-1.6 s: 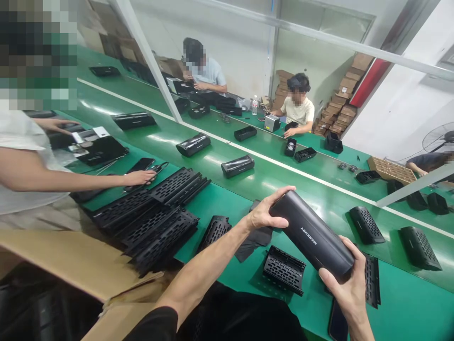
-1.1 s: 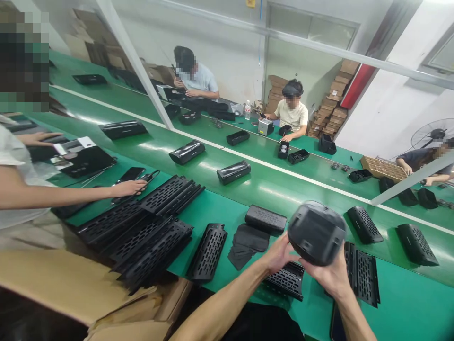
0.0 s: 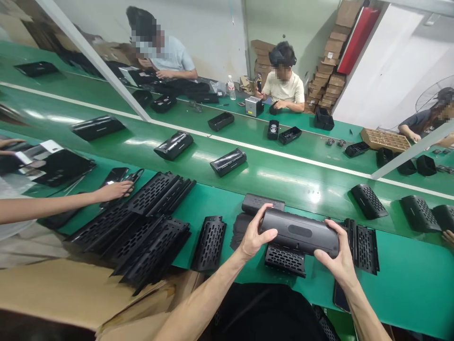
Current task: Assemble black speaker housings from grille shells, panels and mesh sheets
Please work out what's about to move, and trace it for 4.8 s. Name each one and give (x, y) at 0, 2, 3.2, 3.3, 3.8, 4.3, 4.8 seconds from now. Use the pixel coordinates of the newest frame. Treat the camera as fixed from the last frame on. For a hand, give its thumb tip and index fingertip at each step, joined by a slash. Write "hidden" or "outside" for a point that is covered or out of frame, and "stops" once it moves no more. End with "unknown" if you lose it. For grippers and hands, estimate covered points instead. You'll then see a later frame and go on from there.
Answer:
black speaker housing: (299, 233) (307, 186) (316, 190) stops
black mesh sheet: (242, 229) (242, 229) (251, 222) (252, 224) (280, 255) (285, 258) (286, 252)
left hand: (276, 231)/(273, 206) (207, 238)/(206, 241) (257, 228)/(257, 234) (257, 231)/(256, 237) (266, 246)/(264, 250) (270, 251)/(268, 252) (271, 241)/(269, 241)
right hand: (316, 247)/(327, 221) (312, 185)/(305, 187) (287, 235)/(290, 236) (276, 233)/(279, 232) (290, 252)/(292, 256) (302, 258)/(304, 261) (304, 248)/(308, 255)

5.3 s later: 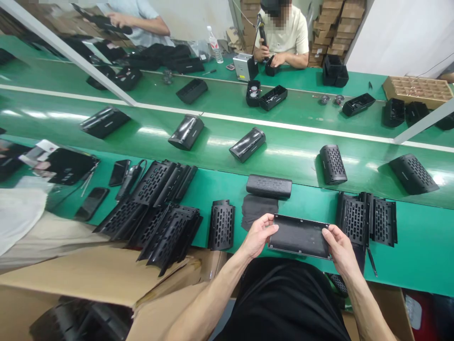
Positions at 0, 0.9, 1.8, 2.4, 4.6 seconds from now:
black speaker housing: (248, 144) (248, 144) (248, 144) (248, 144) (304, 197)
black perforated grille shell: (299, 237) (300, 236) (301, 234) (296, 225) (241, 231)
left hand: (280, 226)/(277, 221) (279, 227)/(278, 223) (275, 234)/(278, 219) (267, 221)/(274, 216) (266, 209)/(289, 189)
right hand: (323, 228)/(325, 233) (326, 230)/(328, 234) (332, 230)/(332, 229) (327, 220)/(325, 218) (293, 216)/(310, 172)

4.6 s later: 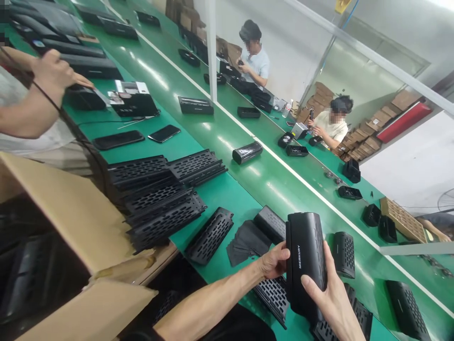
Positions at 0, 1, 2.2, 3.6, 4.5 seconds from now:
black speaker housing: (307, 260) (326, 268) (303, 267) (291, 274) (280, 278)
black perforated grille shell: (289, 265) (310, 268) (293, 275) (279, 286) (278, 278)
left hand: (290, 254)/(306, 247) (306, 249)/(309, 208) (300, 274)/(301, 234) (289, 246)/(288, 232) (280, 250)/(279, 239)
right hand: (305, 274)/(326, 243) (330, 304)/(358, 288) (311, 293)/(332, 259) (315, 299)/(324, 280) (309, 301)/(310, 283)

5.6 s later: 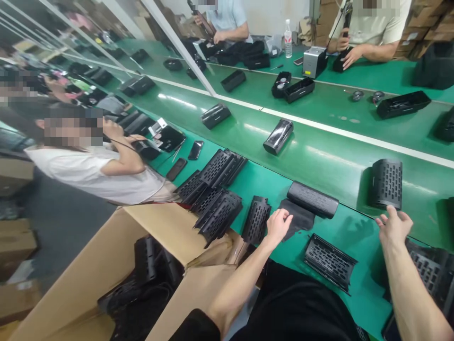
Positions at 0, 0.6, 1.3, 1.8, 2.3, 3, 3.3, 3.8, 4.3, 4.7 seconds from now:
black perforated grille shell: (330, 262) (330, 262) (330, 262) (328, 260) (336, 268) (340, 275) (341, 276) (343, 274) (340, 270) (307, 259)
black mesh sheet: (298, 217) (296, 218) (328, 262) (329, 267) (341, 277) (347, 287) (348, 289) (351, 287) (348, 280) (306, 261)
left hand: (289, 216)/(288, 217) (300, 227)/(299, 232) (310, 248)/(305, 249) (310, 246)/(303, 247) (314, 249)/(310, 243) (314, 258)/(312, 245) (314, 262)/(312, 246) (314, 262)/(314, 245) (302, 237)/(311, 241) (303, 226)/(316, 243)
right hand: (382, 201)/(394, 207) (311, 224)/(313, 222) (347, 259)/(351, 258) (349, 258)/(350, 261) (367, 274)/(363, 274) (381, 283)/(374, 278) (381, 285)/(375, 275) (380, 286)/(377, 273) (379, 275)/(367, 262) (332, 216)/(329, 216)

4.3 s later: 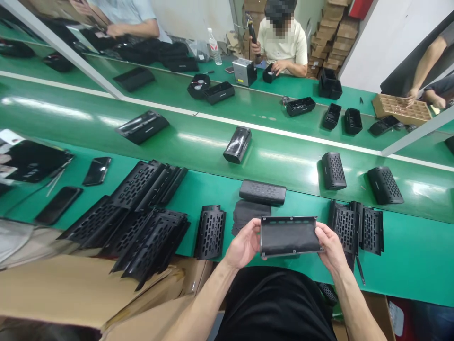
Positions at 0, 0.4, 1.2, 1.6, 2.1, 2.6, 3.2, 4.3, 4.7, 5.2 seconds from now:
black speaker housing: (237, 144) (237, 144) (271, 146) (306, 148) (312, 221) (303, 221) (300, 211) (328, 222) (299, 226) (301, 228)
black perforated grille shell: (289, 237) (262, 241) hidden hidden (281, 215) (293, 241) (289, 215) (307, 238) (304, 239) (299, 241)
black mesh sheet: (289, 237) (262, 241) hidden hidden (282, 215) hidden hidden hidden hidden hidden
right hand: (315, 228)/(310, 224) (275, 196)/(276, 198) unknown

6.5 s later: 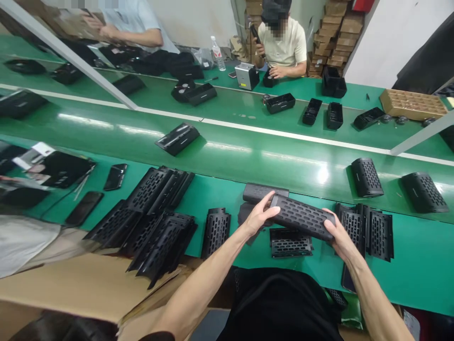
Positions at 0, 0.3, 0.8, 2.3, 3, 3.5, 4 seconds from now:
black speaker housing: (302, 217) (311, 171) (319, 174) stops
black perforated grille shell: (302, 217) (312, 170) (321, 175) stops
black perforated grille shell: (291, 242) (291, 242) (291, 242) (291, 242) (287, 249) (285, 253) (281, 257)
black mesh sheet: (245, 216) (245, 216) (257, 213) (290, 248) (286, 250) (284, 255) (280, 261)
left hand: (278, 207)/(276, 192) (251, 202)/(252, 205) (263, 215)/(263, 219) (277, 239)/(270, 242) (267, 240)/(266, 237) (263, 250)/(261, 242) (258, 254)/(258, 242)
right hand: (325, 220)/(323, 210) (323, 179)/(322, 182) unknown

